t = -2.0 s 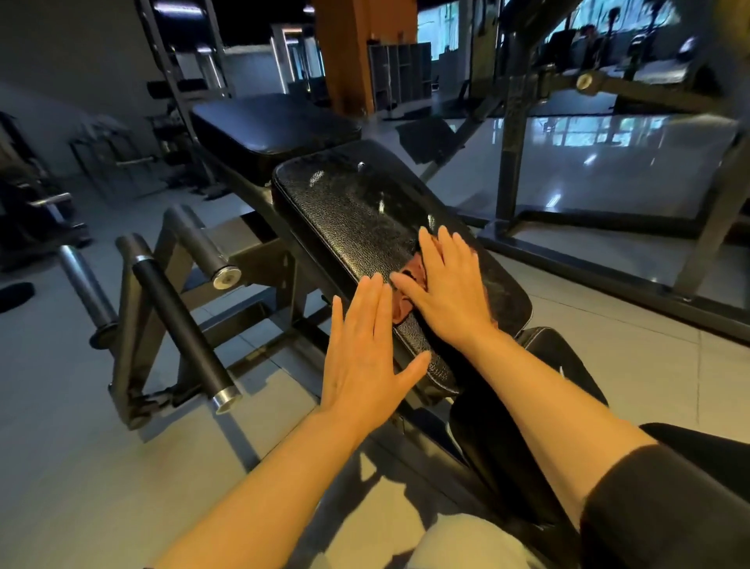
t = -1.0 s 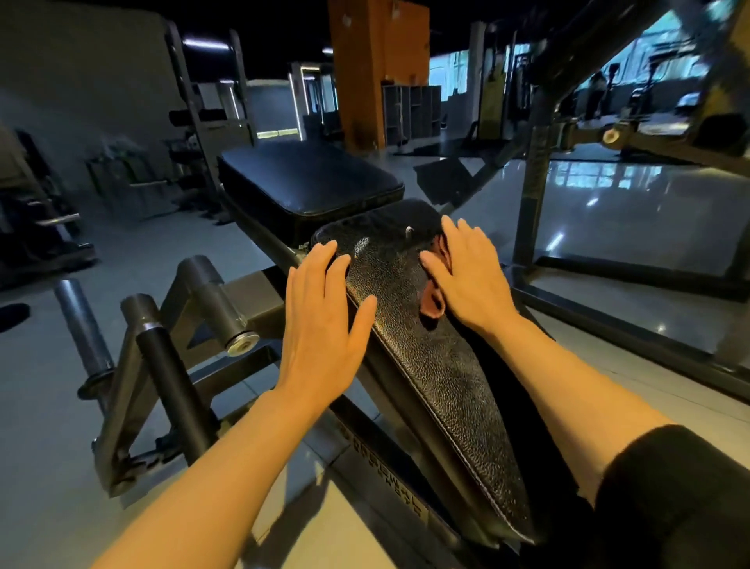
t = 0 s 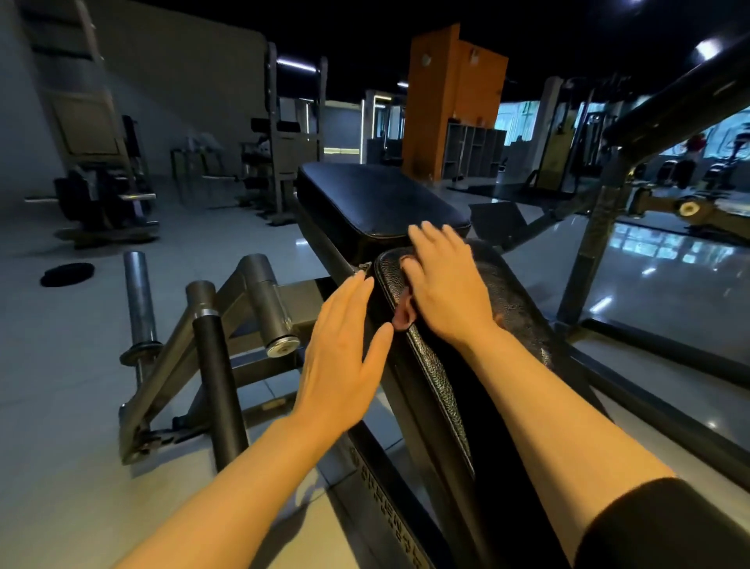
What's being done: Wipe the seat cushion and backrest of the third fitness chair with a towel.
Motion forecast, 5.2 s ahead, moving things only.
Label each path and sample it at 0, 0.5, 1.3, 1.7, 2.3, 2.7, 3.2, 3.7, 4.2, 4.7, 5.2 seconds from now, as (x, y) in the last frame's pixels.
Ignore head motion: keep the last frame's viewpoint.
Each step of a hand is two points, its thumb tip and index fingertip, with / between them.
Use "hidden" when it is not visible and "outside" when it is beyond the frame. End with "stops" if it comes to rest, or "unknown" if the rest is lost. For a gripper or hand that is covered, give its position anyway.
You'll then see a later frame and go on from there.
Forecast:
reddish-brown towel: (412, 299) (415, 297) (446, 267) (488, 307) (580, 466) (480, 398) (398, 282) (431, 295) (457, 280) (464, 298) (481, 309)
left hand: (388, 320)/(369, 273) (408, 315)/(389, 273) (462, 328)/(451, 291) (480, 370)/(480, 340) (537, 502)/(538, 472) (438, 392)/(433, 349) (394, 302)/(388, 256) (427, 321)/(419, 284) (474, 318)/(462, 286) (472, 327)/(462, 310) (471, 344)/(463, 327)
right hand: (409, 254)/(415, 221) (415, 257)/(419, 228) (450, 248)/(453, 224) (496, 288)/(500, 258) (591, 448)/(592, 403) (476, 356)/(487, 316) (395, 256)/(397, 225) (435, 263)/(435, 232) (458, 259)/(458, 229) (468, 269)/(471, 240) (494, 286)/(493, 268)

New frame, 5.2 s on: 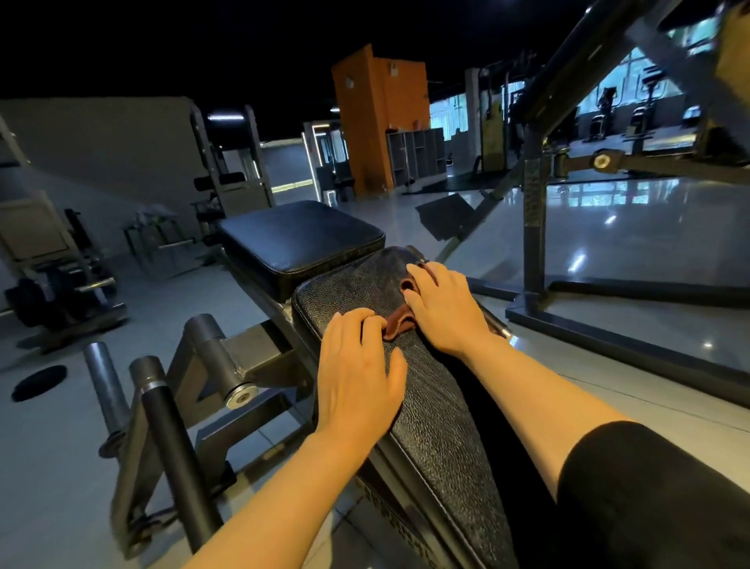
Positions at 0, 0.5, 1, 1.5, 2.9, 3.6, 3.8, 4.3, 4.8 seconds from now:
reddish-brown towel: (408, 311) (480, 408) (421, 398) (515, 458) (496, 508) (501, 407) (488, 426) (451, 410) (409, 405)
left hand: (392, 348)/(384, 334) (441, 440)/(427, 405) (386, 427)/(382, 385) (503, 561)/(484, 487) outside/(457, 491) (484, 540)/(455, 471) (481, 538)/(452, 466) (441, 493)/(416, 433) (381, 391)/(364, 347)
right hand: (411, 288)/(410, 271) (472, 375)/(480, 338) (390, 376)/(386, 335) (517, 437)/(506, 387) (480, 470)/(484, 410) (488, 381)/(495, 347) (472, 398)/(477, 360) (430, 378)/(433, 348) (390, 376)/(390, 328)

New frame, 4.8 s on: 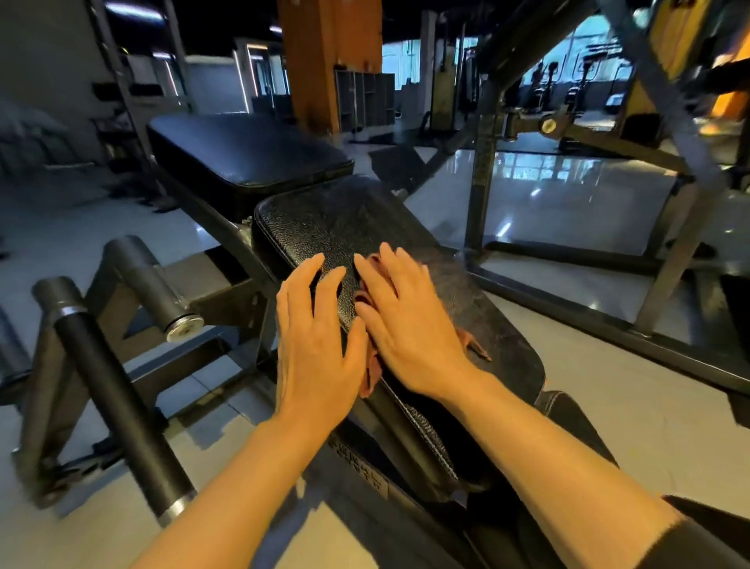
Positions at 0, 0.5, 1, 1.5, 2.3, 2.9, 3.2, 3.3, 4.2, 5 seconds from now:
reddish-brown towel: (381, 328) (352, 301) (327, 231) (304, 235) (349, 217) (429, 290) (387, 300) (347, 274) (455, 390) (475, 385)
left hand: (354, 314)/(337, 269) (327, 289)/(307, 244) (295, 263)/(266, 214) (274, 254)/(251, 207) (342, 266)/(337, 235) (387, 322)/(371, 291) (352, 317)/(333, 280) (322, 305)/(302, 263) (428, 436)/(409, 383) (456, 486)/(420, 406)
right hand: (365, 299)/(363, 252) (335, 260)/(324, 220) (312, 206)/(312, 192) (279, 195)/(280, 184) (343, 200)/(343, 168) (425, 273)/(425, 250) (369, 271)/(381, 231) (324, 246)/(334, 204) (443, 368)/(445, 323) (476, 366)/(480, 334)

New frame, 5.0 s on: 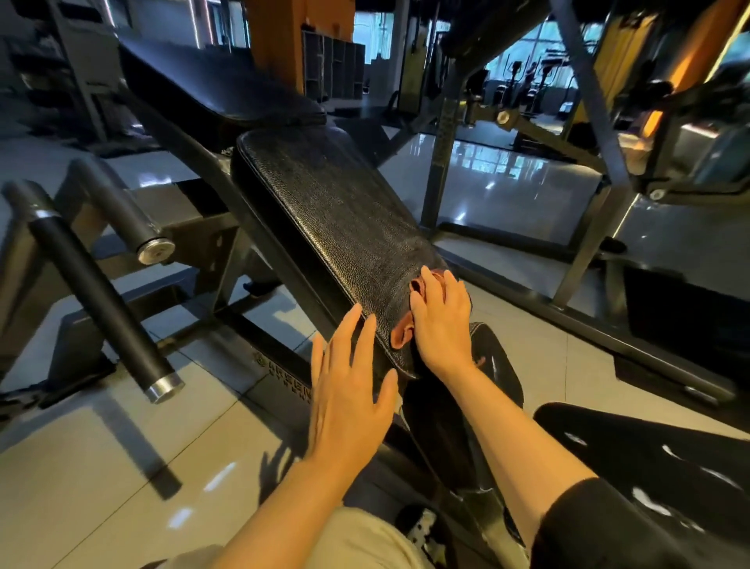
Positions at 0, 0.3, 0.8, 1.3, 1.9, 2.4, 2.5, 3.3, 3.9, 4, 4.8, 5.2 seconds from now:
reddish-brown towel: (417, 311) (376, 324) (192, 343) (66, 383) (241, 341) (394, 340) (427, 338) (413, 278) (448, 271) (446, 269) (415, 225) (379, 197)
left hand: (395, 367)/(372, 312) (381, 363)/(366, 308) (177, 315)/(146, 293) (14, 304)/(28, 277) (188, 298)/(179, 273) (363, 280)/(375, 268) (396, 279)/(403, 266) (371, 322)/(368, 289) (383, 318)/(385, 303) (384, 314)/(386, 301) (341, 258)/(341, 247) (319, 224)/(322, 214)
right hand: (419, 293)/(425, 272) (379, 310)/(383, 277) (195, 365)/(182, 277) (82, 322)/(77, 263) (263, 257)/(235, 246) (389, 289)/(399, 225) (412, 312)/(410, 252) (400, 273)/(406, 243) (439, 266)/(441, 249) (433, 265)/(436, 251) (406, 216)/(416, 202) (370, 196)/(377, 168)

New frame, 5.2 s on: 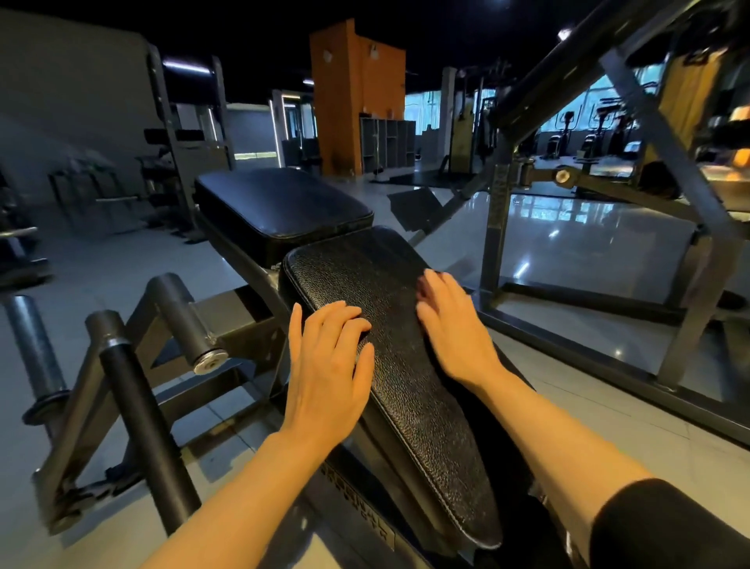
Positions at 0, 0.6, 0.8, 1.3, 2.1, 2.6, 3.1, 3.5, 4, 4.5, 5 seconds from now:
reddish-brown towel: (431, 299) (387, 250) (338, 257) (331, 247) (393, 278) (388, 275) (424, 275) (343, 281) (444, 307) (373, 329) (495, 359)
left hand: (365, 344)/(369, 330) (318, 305)/(318, 283) (320, 297)/(318, 277) (306, 309)/(291, 273) (334, 337)/(315, 291) (342, 338)/(331, 299) (350, 340)/(346, 311) (337, 347)/(323, 313) (391, 380)/(380, 350) (355, 397)/(341, 349) (424, 441)/(410, 395)
right hand: (421, 301)/(428, 268) (372, 246)/(383, 221) (330, 267)/(326, 231) (312, 244)/(313, 216) (365, 268)/(372, 246) (360, 260)/(360, 238) (411, 263)/(415, 245) (315, 273)/(310, 240) (432, 304)/(433, 278) (338, 313)/(338, 281) (487, 355)/(488, 327)

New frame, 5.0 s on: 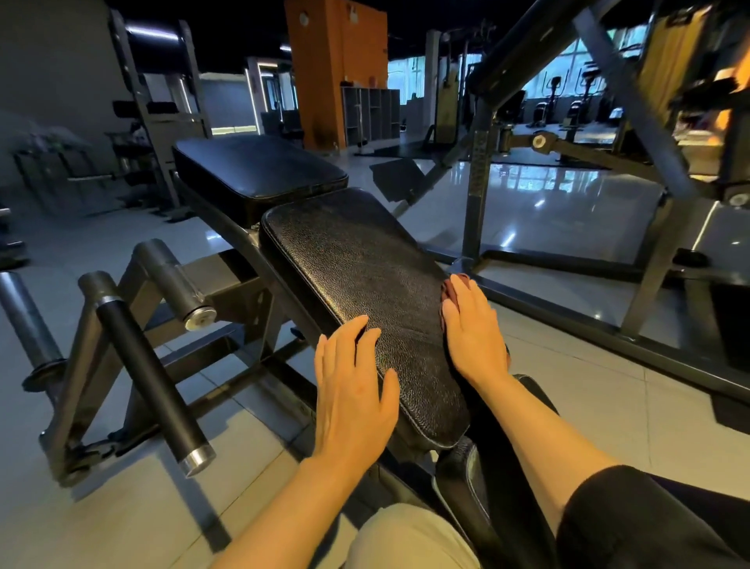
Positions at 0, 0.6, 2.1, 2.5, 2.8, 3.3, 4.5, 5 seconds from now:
reddish-brown towel: (457, 303) (453, 318) (459, 366) (434, 386) (403, 359) (421, 362) (450, 281) (383, 238)
left hand: (390, 368)/(378, 331) (417, 400)/(398, 362) (412, 452)/(395, 392) (420, 440)/(400, 384) (410, 446)/(389, 380) (422, 452)/(406, 389) (368, 343)/(363, 312) (321, 309)/(311, 274)
right hand: (449, 298)/(451, 275) (448, 317)/(449, 288) (457, 375)/(457, 335) (418, 375)/(430, 338) (388, 374)/(382, 339) (416, 380)/(426, 328) (448, 288)/(446, 266) (381, 250)/(381, 222)

